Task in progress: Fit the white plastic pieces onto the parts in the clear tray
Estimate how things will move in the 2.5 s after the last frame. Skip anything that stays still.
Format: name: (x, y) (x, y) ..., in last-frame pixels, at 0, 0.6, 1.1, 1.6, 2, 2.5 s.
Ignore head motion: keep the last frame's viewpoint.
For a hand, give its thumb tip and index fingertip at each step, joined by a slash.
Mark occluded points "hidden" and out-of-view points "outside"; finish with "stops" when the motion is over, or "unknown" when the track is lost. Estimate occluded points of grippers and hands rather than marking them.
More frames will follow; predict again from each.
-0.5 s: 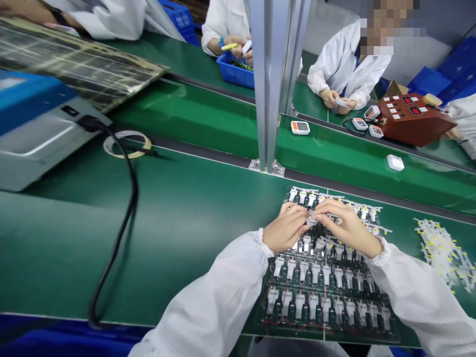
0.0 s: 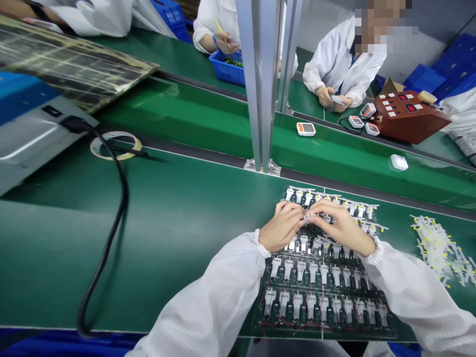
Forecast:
small white plastic piece: (309, 216) (324, 214) (327, 215) (323, 215) (321, 217) (318, 217)
left hand: (304, 222)/(308, 223) (312, 236)/(317, 223) (314, 236)/(316, 220) (311, 233)/(316, 218) stops
right hand: (311, 218)/(307, 218) (326, 205)/(327, 213) (324, 206)/(325, 215) (324, 206)/(322, 214) (323, 210)/(322, 218) (320, 211)/(316, 217)

